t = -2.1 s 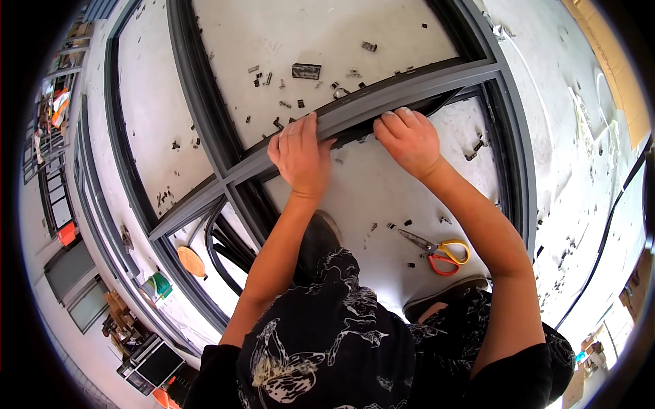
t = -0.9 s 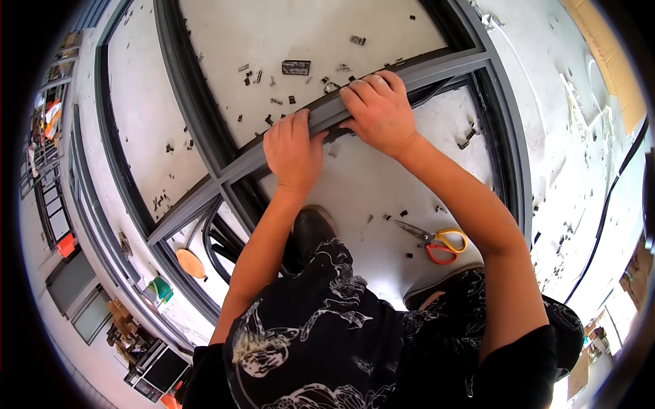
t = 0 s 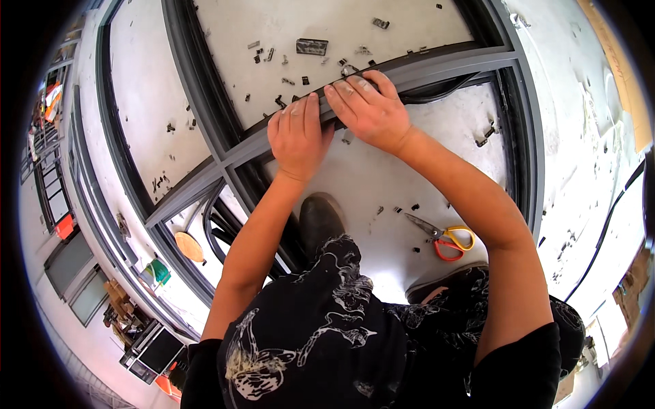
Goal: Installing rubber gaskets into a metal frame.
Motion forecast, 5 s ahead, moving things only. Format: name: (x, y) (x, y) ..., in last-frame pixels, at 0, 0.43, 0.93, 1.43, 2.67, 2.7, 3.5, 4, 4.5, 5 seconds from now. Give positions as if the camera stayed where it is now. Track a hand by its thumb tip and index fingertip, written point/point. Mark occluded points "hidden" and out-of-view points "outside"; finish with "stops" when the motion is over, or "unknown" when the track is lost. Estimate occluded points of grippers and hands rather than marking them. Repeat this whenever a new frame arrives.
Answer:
black rubber gasket strip: (343, 121) (374, 102) (389, 99) (391, 100) (404, 91) (404, 92) (399, 93) (400, 96) (396, 92) (400, 86)
left hand: (328, 123)/(314, 95) (375, 114)/(358, 77) (387, 104)/(370, 72) (390, 99)/(372, 74) (415, 87)/(404, 62) (418, 86)/(407, 61) (435, 81)/(425, 55) (452, 78)/(442, 57) (447, 70)/(435, 58) (411, 80)/(416, 53)
right hand: (344, 107)/(331, 91) (419, 112)/(426, 113) (433, 85)/(424, 90) (426, 83)/(420, 89) (443, 78)/(437, 83) (443, 79)/(437, 83) (450, 75)/(452, 78) (465, 84)/(463, 73) (451, 85)/(443, 73) (417, 100)/(411, 99)

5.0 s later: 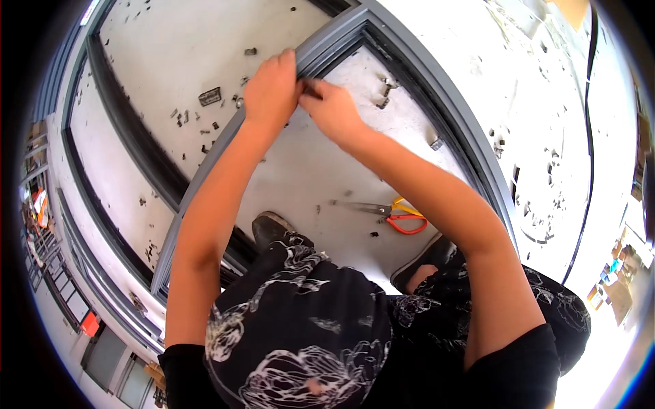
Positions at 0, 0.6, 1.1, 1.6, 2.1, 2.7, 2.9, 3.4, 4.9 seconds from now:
red and yellow handled scissors: (389, 211) (389, 211) (389, 211) (389, 211) (389, 211) (389, 211) (389, 211) (390, 210) (254, 85)
black rubber gasket strip: (299, 90) (296, 96) (287, 106) (291, 104) (285, 107) (242, 159) stops
left hand: (298, 81)/(289, 57) (288, 99)/(267, 81) (277, 110)/(261, 76) (282, 103)/(266, 78) (270, 124)/(254, 90) (216, 186)/(194, 176) (232, 164)/(211, 149) (264, 120)/(244, 100) (232, 233)/(196, 233)
right hand: (306, 95)/(305, 97) (316, 81)/(302, 62) (293, 92)/(267, 77) (291, 87)/(269, 73) (311, 68)/(287, 55) (487, 185)/(485, 181) (443, 226)/(434, 211) (414, 218)/(410, 210) (299, 66)/(274, 55)

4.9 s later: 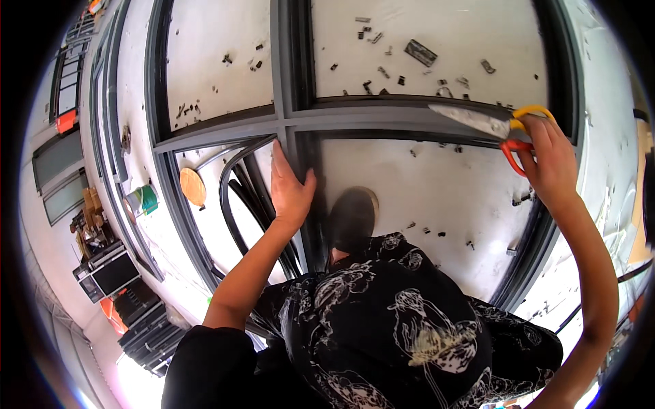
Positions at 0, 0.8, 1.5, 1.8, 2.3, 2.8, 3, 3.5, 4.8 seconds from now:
red and yellow handled scissors: (506, 130) (357, 87) (340, 115) (333, 99) (321, 89) (331, 49) (331, 38) (326, 24) (332, 313)
black rubber gasket strip: hidden hidden (417, 355) (417, 355) (417, 355) (417, 355) (417, 355) (417, 355) (392, 372)
left hand: (309, 172)/(273, 143) (319, 183)/(287, 162) (313, 155)/(296, 149) (316, 171)/(303, 168) (357, 316)/(348, 321) (339, 312)/(316, 316) (336, 310)/(316, 314) (337, 304)/(318, 311) (387, 378)/(388, 372)
right hand: (525, 143)/(526, 122) (403, 126)/(399, 99) (367, 108)/(338, 93) (352, 101)/(331, 86) (337, 92)/(318, 79) (349, 65)/(325, 52) (344, 65)/(325, 47) (340, 45)/(319, 39) (346, 321)/(341, 313)

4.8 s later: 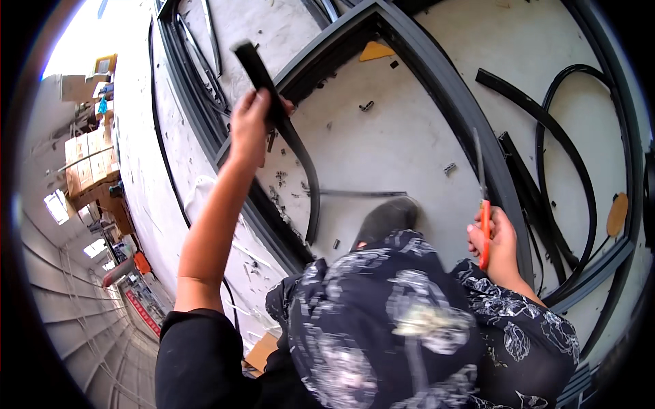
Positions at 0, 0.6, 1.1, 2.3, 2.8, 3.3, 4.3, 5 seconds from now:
red and yellow handled scissors: (484, 201) (473, 196) (486, 188) (429, 124) (428, 124) (412, 82) (430, 97) (429, 124)
black rubber gasket strip: (293, 140) (224, 119) (302, 158) (303, 87) (303, 86) (304, 90) (306, 74) (292, 69)
left hand: (265, 92)/(275, 95) (134, 161)/(145, 147) (283, 129)/(273, 132) (372, 61)/(362, 64) (377, 47)/(364, 54) (373, 48)/(365, 56) (390, 52)/(390, 52) (373, 53)/(371, 65)
right hand: (468, 228)/(475, 220) (458, 220)/(464, 214) (492, 216)/(504, 204) (431, 148)/(447, 145) (425, 145)/(438, 148) (399, 96)/(417, 110) (423, 109)/(441, 129) (413, 136)/(437, 148)

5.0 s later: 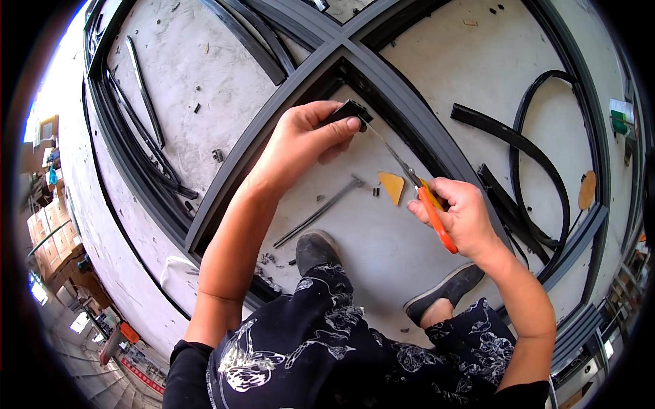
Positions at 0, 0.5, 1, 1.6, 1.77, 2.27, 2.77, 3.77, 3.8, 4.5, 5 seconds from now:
red and yellow handled scissors: (421, 187) (434, 209) (481, 232) (476, 236) (473, 244) (461, 248) (430, 174) (410, 209) (411, 210) (410, 232) (401, 212)
black rubber gasket strip: (266, 164) (282, 200) (300, 230) (300, 245) (301, 248) (298, 235) (296, 243) (290, 255) stops
left hand: (356, 118)/(352, 131) (360, 152)/(361, 164) (377, 226)/(364, 235) (368, 251)/(355, 251) (369, 255)/(356, 254) (359, 241)/(355, 241) (358, 202)/(362, 212) (335, 195)/(349, 198) (334, 195)/(348, 197) (345, 207)/(357, 210) (336, 198)/(349, 193)
right hand: (409, 207)/(430, 209) (427, 236)/(453, 228) (481, 276)/(501, 241) (485, 276)/(508, 244) (478, 284)/(506, 252) (462, 270)/(488, 248) (413, 220)/(424, 202) (400, 238)/(420, 224) (399, 239)/(418, 225) (398, 262)/(424, 248) (399, 238)/(421, 234)

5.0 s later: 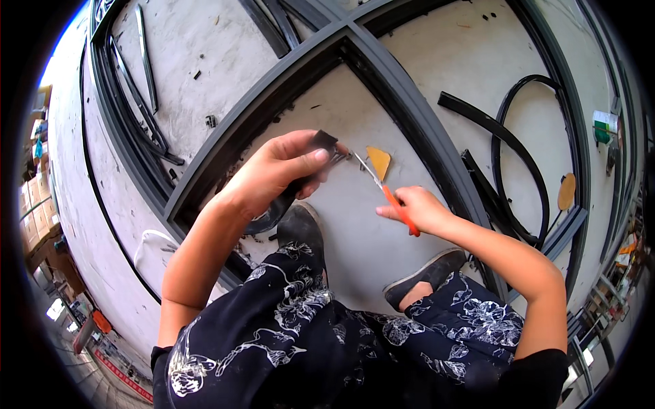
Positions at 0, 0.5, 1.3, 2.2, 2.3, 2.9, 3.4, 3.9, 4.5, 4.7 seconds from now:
red and yellow handled scissors: (385, 189) (329, 148) (344, 154) stops
black rubber gasket strip: (279, 207) (275, 165) (295, 164) (269, 145) (272, 146) (274, 147) (272, 150) (273, 153) (246, 174) (240, 164)
left hand: (329, 153)/(340, 154) (322, 89)/(326, 69) (295, 72)/(290, 52) (318, 64)/(303, 40) (319, 63)/(303, 40) (319, 60)/(302, 40) (319, 64)/(302, 44) (319, 65)/(301, 45) (304, 62)/(285, 44) (249, 160)/(242, 153)
right hand: (382, 215)/(403, 213) (271, 155)/(283, 147) (323, 123)/(305, 134) (283, 101)/(271, 104) (284, 100)/(274, 109) (282, 103)/(271, 109) (284, 102)/(275, 101) (293, 92)/(282, 93) (225, 176)/(234, 185) (222, 165)/(225, 166)

